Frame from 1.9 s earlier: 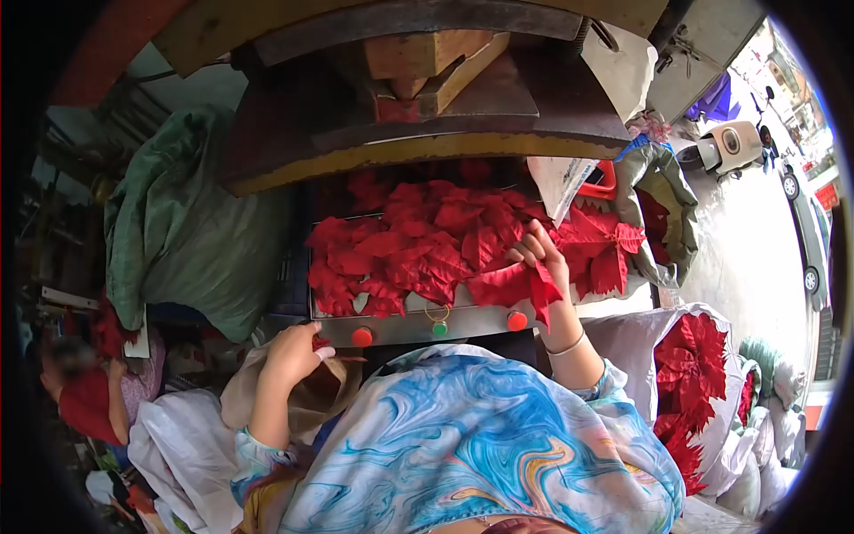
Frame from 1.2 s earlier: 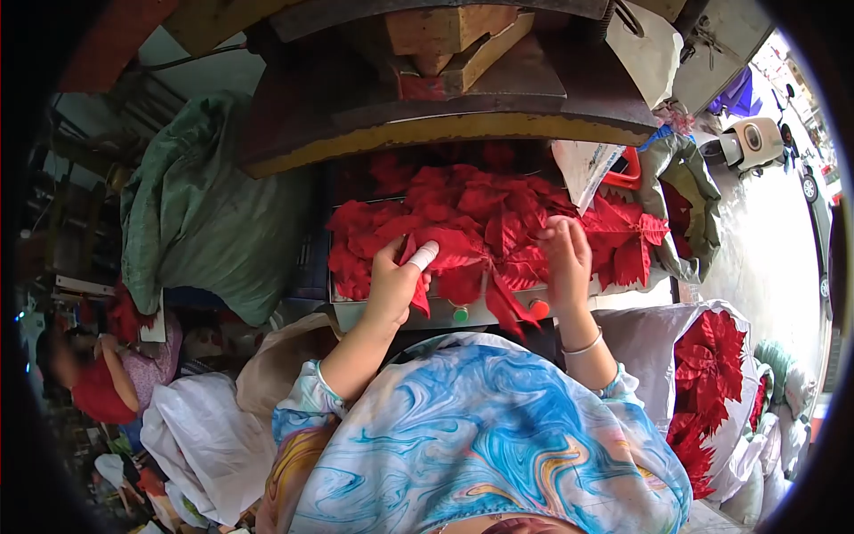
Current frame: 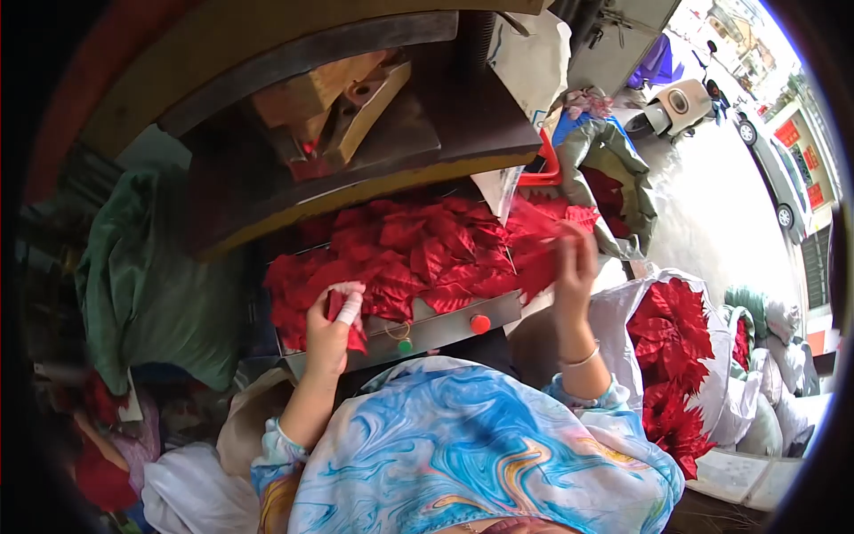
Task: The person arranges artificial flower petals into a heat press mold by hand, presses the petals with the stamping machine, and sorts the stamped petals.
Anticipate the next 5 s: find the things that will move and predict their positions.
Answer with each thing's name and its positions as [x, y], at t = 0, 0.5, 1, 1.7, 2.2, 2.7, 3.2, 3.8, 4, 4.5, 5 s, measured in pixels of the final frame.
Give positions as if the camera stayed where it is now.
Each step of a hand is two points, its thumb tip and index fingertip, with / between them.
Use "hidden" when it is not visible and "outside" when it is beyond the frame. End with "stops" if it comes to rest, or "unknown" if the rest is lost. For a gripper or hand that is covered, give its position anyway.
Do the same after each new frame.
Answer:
red fabric petal: hidden hidden hidden hidden [367, 286] [360, 282] [340, 186] [336, 193] stops
left hand: [358, 294]/[358, 288] [356, 298]/[347, 291] [416, 266]/[405, 259] [435, 279]/[434, 247] [377, 281]/[367, 277] [356, 272]/[345, 266] [343, 183]/[320, 164] [330, 247]/[342, 235] [328, 244]/[334, 237] [342, 253]/[343, 244] [331, 255]/[327, 258]
right hand: [564, 237]/[561, 223] [552, 227]/[567, 211] [482, 252]/[477, 245] [485, 259]/[489, 252] [412, 239]/[412, 239] [398, 270]/[401, 256] [420, 255]/[412, 246] [350, 90]/[355, 79] [332, 104]/[336, 92] [314, 243]/[318, 232] [316, 251]/[326, 242]

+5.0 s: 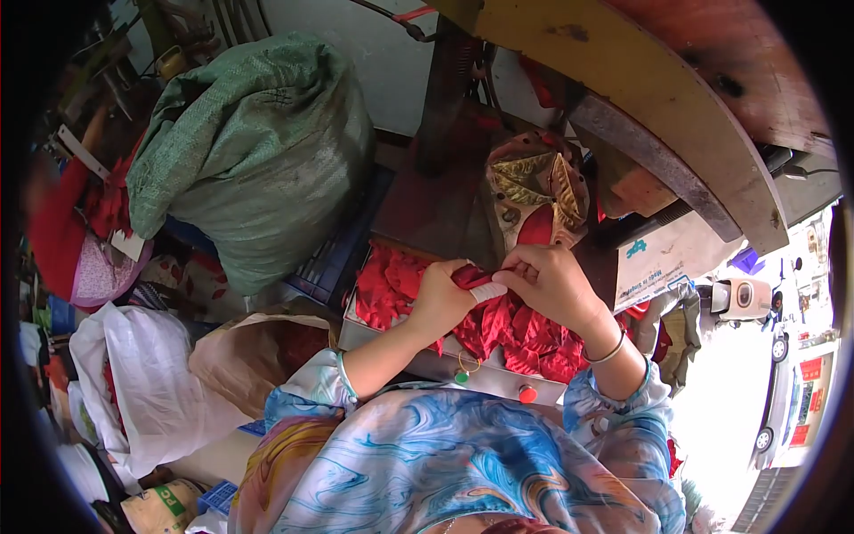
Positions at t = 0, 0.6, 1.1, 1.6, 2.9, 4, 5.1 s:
red fabric petal: [474, 278] [512, 159] [504, 182] [517, 170] [591, 185] stops
small stack of red petals: [468, 278] [468, 278] [465, 274] [473, 284] [526, 306] [520, 166] hidden
left hand: [496, 282]/[481, 277] [489, 286]/[485, 276] [487, 281]/[492, 252] [489, 281]/[497, 285] [531, 318]/[531, 298] [522, 184]/[512, 177] [425, 333]/[432, 319]
right hand: [501, 276]/[510, 273] [527, 149]/[537, 137] [530, 200]/[537, 201] [529, 197]/[533, 187] [549, 291]/[552, 285] [590, 150]/[602, 127] [516, 367]/[521, 365]

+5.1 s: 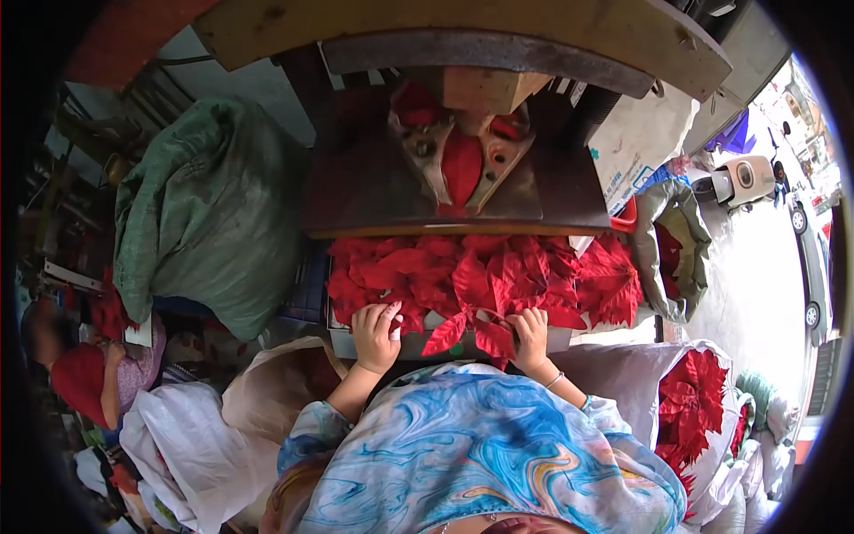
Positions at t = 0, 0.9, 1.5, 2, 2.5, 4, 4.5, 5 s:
red stamped petal cluster: [478, 318] [496, 330] [540, 335] [500, 361] [623, 279] stops
red fabric petal: hidden hidden hidden hidden hidden [455, 274] [438, 225] [458, 183]
red fabric petal: hidden hidden hidden hidden hidden hidden [480, 295] [514, 217]
left hand: [398, 318]/[399, 303] [402, 295]/[404, 286] [407, 274]/[409, 270] [473, 325]/[477, 320] [355, 357]/[351, 360] [453, 263]/[451, 254] [446, 221]/[449, 211] [452, 172]/[438, 150]
right hand: [504, 323]/[508, 320] [532, 276]/[523, 288] [563, 286]/[548, 295] [489, 338]/[483, 338] [635, 311]/[632, 312] [479, 309]/[475, 280] [501, 294]/[490, 277] [541, 222]/[531, 213]

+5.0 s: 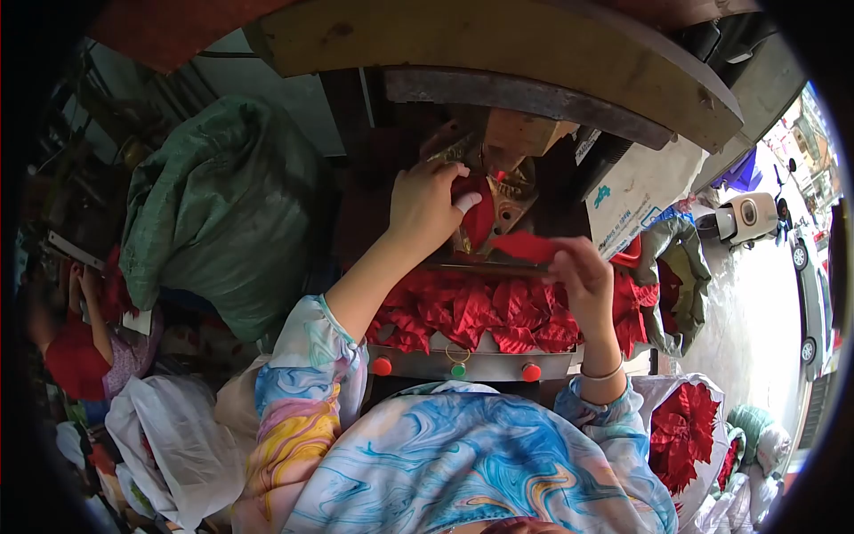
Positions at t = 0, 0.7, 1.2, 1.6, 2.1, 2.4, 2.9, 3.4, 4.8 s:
red fabric petal: [528, 247] [539, 178] hidden hidden hidden hidden hidden hidden hidden
red fabric petal: hidden [453, 266] [446, 173] [440, 145] [445, 158] stops
small stack of red petals: hidden [447, 267] [436, 270] [435, 266] [437, 278] [433, 272] [469, 294] [459, 273] [444, 157]
left hand: [472, 199]/[462, 176] [462, 262]/[473, 258] [457, 269]/[460, 243] [448, 260]/[457, 255] [452, 280]/[461, 260] [447, 267]/[457, 264] [484, 293]/[497, 288] [482, 273]/[481, 265] [442, 179]/[434, 176]
right hand: [553, 254]/[544, 244] [494, 130]/[498, 114] [475, 159]/[482, 158] [446, 140]/[456, 122] [468, 155]/[481, 159] [466, 184]/[480, 171] [536, 138]/[531, 121] [502, 202]/[508, 181] [485, 100]/[488, 80]

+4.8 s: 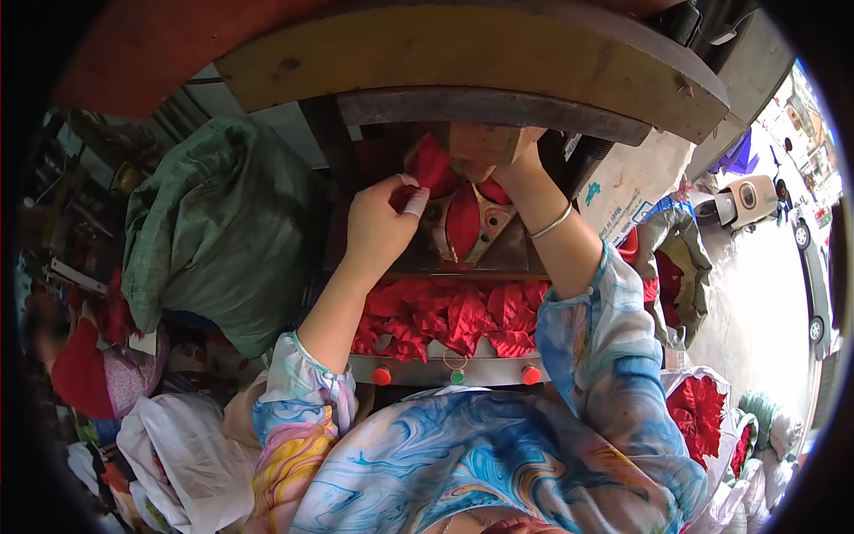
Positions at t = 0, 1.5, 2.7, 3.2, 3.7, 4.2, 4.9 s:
red stamped petal cluster: hidden [484, 348] [480, 345] [481, 356] [465, 348] [564, 348] [620, 313]
left hand: [424, 191]/[416, 188] [397, 349]/[401, 327] [434, 349]/[447, 328] [441, 361]/[451, 342] [446, 353]/[459, 329] [447, 335]/[446, 327] [374, 353]/[372, 355]
right hand: [463, 107]/[466, 86] [508, 354]/[511, 351] [494, 308]/[497, 312] [482, 325]/[478, 340] [474, 353]/[472, 350] [591, 323]/[582, 311] [642, 311]/[642, 295]

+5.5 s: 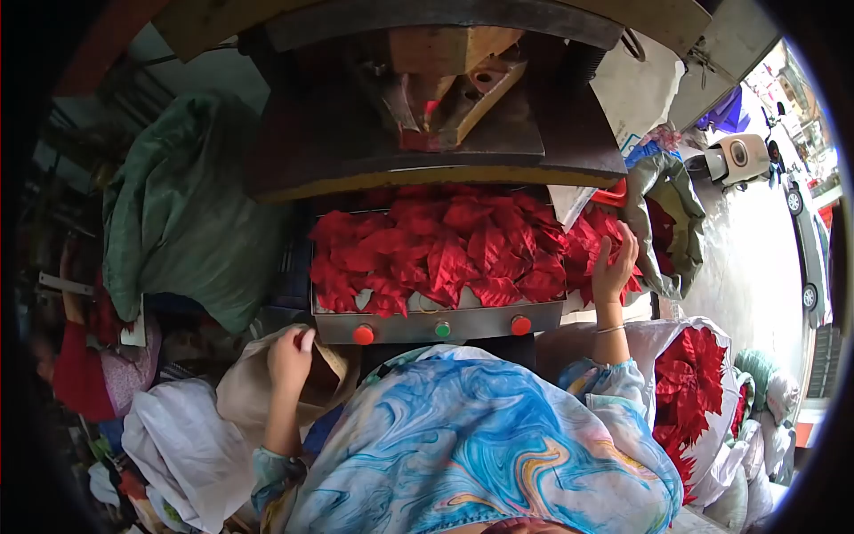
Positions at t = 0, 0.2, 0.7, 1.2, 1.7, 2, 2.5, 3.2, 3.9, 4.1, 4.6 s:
red fabric petal: hidden hidden [425, 254] [402, 242] [427, 160] [425, 162] [415, 163] stops
red fabric petal: hidden hidden hidden [484, 242] [490, 247] [485, 144] [508, 122] hidden hidden hidden hidden
red fabric petal: hidden hidden hidden hidden hidden hidden [396, 229] [400, 90] [371, 112] [379, 108] [370, 108]
small stack of red petals: hidden hidden hidden hidden hidden [391, 162] [404, 232] [400, 238] [386, 227] [403, 234] [409, 237]
left hand: [313, 333]/[305, 338] [426, 269]/[414, 256] [434, 251]/[429, 241] [433, 246]/[421, 241] [429, 150]/[412, 125] [408, 164]/[394, 128] [419, 224]/[431, 221] [414, 230]/[421, 209] [407, 227]/[406, 201] [409, 233]/[423, 216] [420, 228]/[427, 216]
right hand: [603, 238]/[614, 223] [501, 259]/[496, 250] [459, 258]/[461, 246] [501, 228]/[508, 231] [513, 246]/[505, 233] [523, 159]/[522, 153] [446, 72]/[449, 63] [418, 71]/[421, 58] [404, 119]/[420, 118] [412, 111]/[415, 107] [415, 200]/[420, 189]

